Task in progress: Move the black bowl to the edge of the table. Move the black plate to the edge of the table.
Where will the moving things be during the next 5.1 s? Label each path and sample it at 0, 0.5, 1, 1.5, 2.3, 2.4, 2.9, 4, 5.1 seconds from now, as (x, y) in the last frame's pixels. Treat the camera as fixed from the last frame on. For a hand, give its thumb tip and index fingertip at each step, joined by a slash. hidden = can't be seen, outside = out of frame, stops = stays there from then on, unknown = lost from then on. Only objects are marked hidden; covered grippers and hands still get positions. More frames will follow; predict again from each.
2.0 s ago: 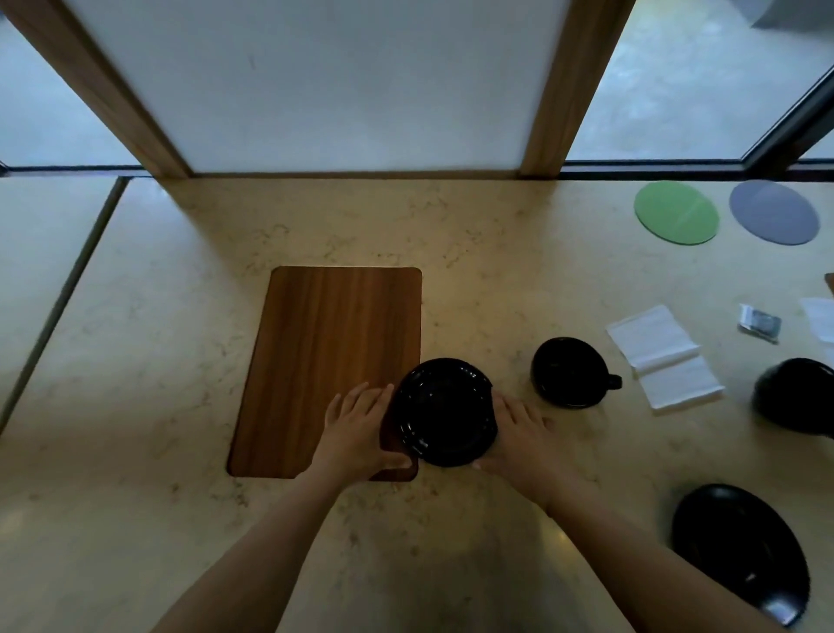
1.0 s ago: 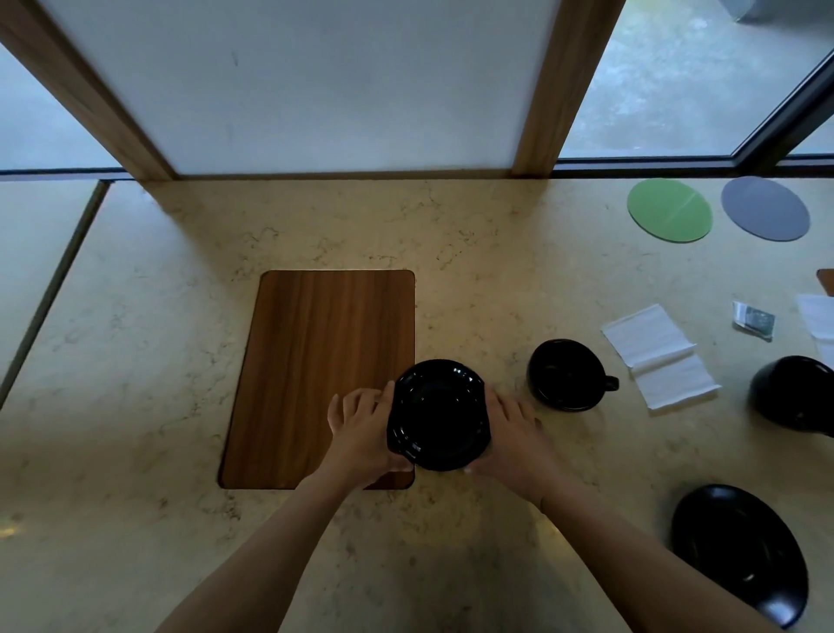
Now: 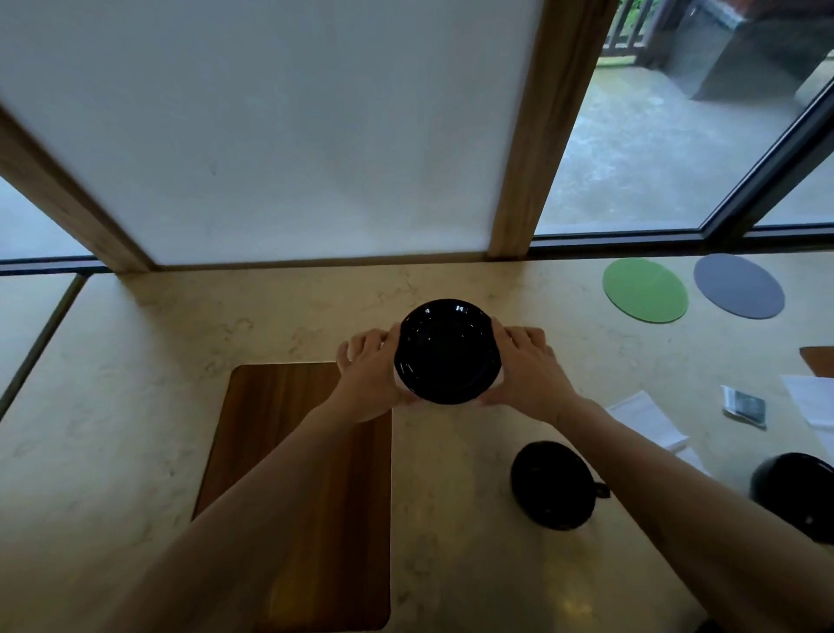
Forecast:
shallow glossy black bowl: (447, 351) (454, 297) (459, 288) stops
left hand: (421, 400)/(402, 319) (440, 337)/(416, 274) (441, 322)/(428, 267) (438, 322)/(427, 267) (442, 338)/(413, 281) (447, 355)/(415, 291) (507, 482)/(457, 376) outside/(687, 573) outside
right hand: (474, 399)/(492, 315) (474, 332)/(489, 270) (477, 320)/(492, 263) (475, 321)/(491, 265) (492, 328)/(510, 281) (497, 340)/(516, 291) (565, 447)/(581, 380) outside outside

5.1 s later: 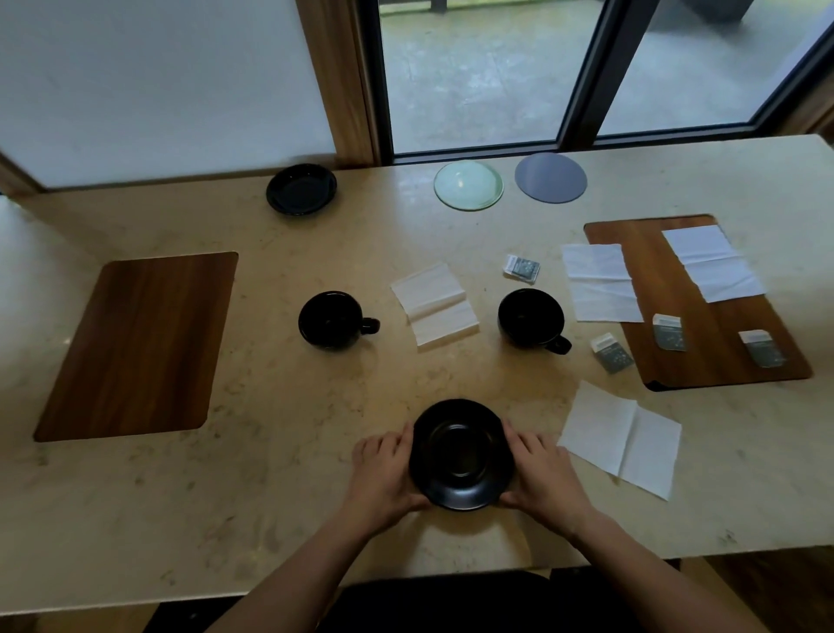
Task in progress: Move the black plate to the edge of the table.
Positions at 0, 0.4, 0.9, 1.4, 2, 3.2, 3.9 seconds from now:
black saucer plate: (460, 454) (460, 450) (430, 398) (364, 301) (352, 227) (386, 184) (388, 184)
left hand: (438, 498)/(410, 416) (439, 491)/(408, 410) (408, 441)/(376, 358) (335, 339)/(310, 262) (328, 264)/(307, 198) (368, 208)/(355, 164) (371, 207)/(359, 167)
right hand: (484, 495)/(502, 413) (478, 492)/(498, 406) (447, 439)/(471, 353) (384, 341)/(404, 253) (373, 260)/(389, 184) (399, 209)/(413, 165) (404, 211)/(415, 167)

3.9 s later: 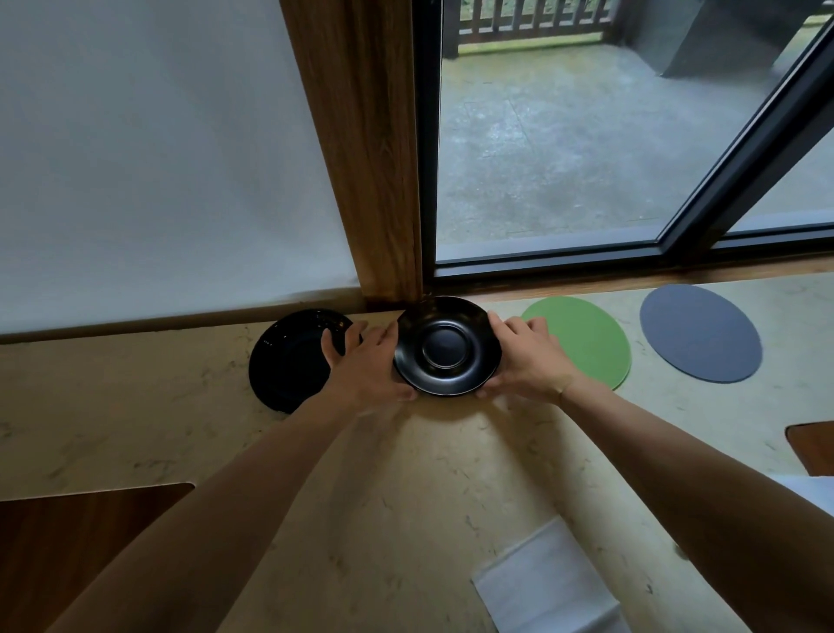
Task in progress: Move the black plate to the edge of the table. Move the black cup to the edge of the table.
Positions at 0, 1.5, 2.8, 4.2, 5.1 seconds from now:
black cup: outside outside outside (297, 560) (280, 383)
left hand: (420, 385)/(397, 315) outside/(304, 595) outside outside/(260, 503) (278, 433)/(250, 344)
right hand: (475, 394)/(486, 315) outside/(497, 570) outside (366, 565)/(364, 532) (338, 384)/(340, 358)

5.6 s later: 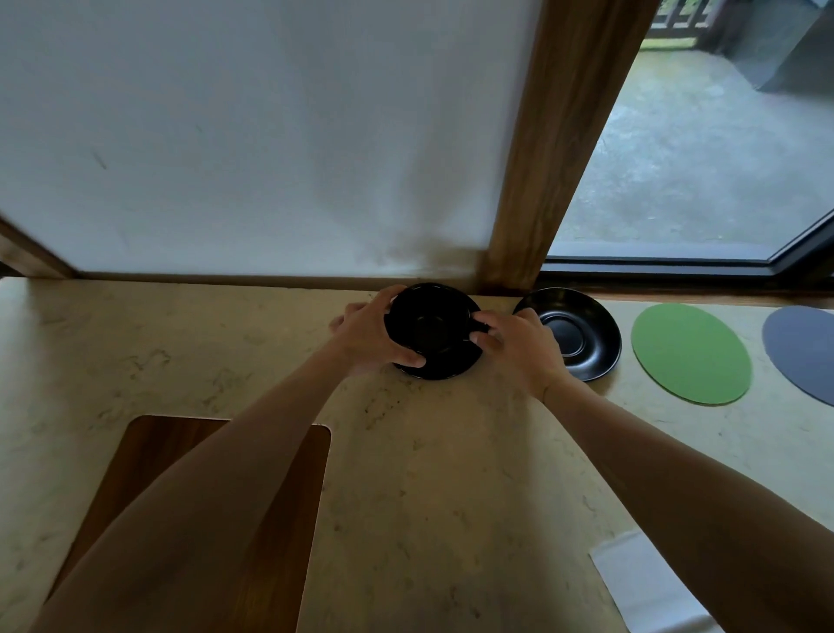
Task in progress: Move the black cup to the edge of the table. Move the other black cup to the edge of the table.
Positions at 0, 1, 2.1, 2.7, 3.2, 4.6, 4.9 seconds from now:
left hand: (423, 358)/(405, 285) (428, 353)/(406, 286) (433, 415)/(379, 321) outside/(486, 506) outside outside outside
right hand: (477, 328)/(474, 307) (478, 324)/(475, 304) (518, 391)/(530, 336) outside/(715, 539) outside outside outside

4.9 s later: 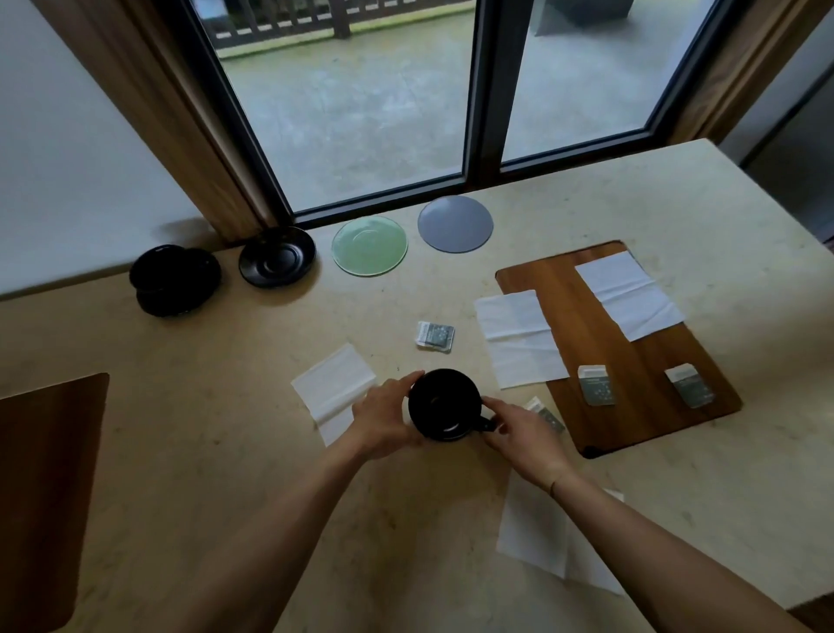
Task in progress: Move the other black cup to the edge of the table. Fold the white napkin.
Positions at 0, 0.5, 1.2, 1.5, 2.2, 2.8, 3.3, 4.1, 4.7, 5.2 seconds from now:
black cup: (444, 405) (442, 401) (344, 346) (300, 305) (273, 240) stops
left hand: (428, 442)/(422, 369) (435, 436)/(420, 369) (344, 376)/(313, 327) (305, 332)/(275, 292) (271, 264)/(248, 230) (270, 265)/(248, 232) (271, 269)/(250, 240) (278, 311)/(242, 278) (289, 408)/(249, 373) (302, 439)/(277, 410)
right hand: (482, 426)/(479, 390) (478, 412)/(472, 380) (378, 344)/(366, 322) (335, 304)/(322, 284) (304, 244)/(287, 226) (305, 240)/(283, 226) (309, 240)/(287, 226) (330, 283)/(328, 249) (369, 364)/(360, 329) (383, 403)/(373, 375)

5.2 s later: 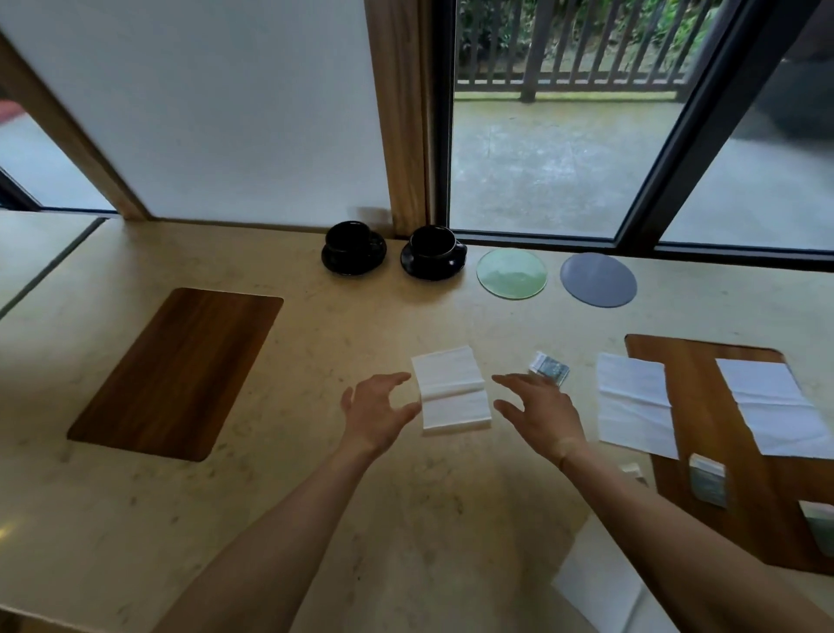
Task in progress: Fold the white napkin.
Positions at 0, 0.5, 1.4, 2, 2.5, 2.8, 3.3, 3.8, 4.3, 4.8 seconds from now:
white paper napkin: (451, 389) (451, 389) (451, 389) (453, 399) (444, 489) (436, 501) (434, 489) stops
left hand: (419, 399)/(406, 370) (421, 397)/(415, 371) (429, 387)/(429, 388) (430, 395)/(426, 393) (424, 449)/(423, 453) (415, 473)/(411, 453) (408, 502)/(417, 462) (409, 503)/(411, 461) (447, 509)/(449, 471) (572, 580)/(563, 543)
right hand: (495, 399)/(493, 374) (482, 393)/(482, 371) (478, 392)/(479, 386) (475, 404)/(480, 403) (470, 499)/(479, 478) (464, 512)/(476, 468) (455, 506)/(464, 466) (451, 511)/(465, 472) (494, 518)/(506, 485) (648, 588)/(644, 552)

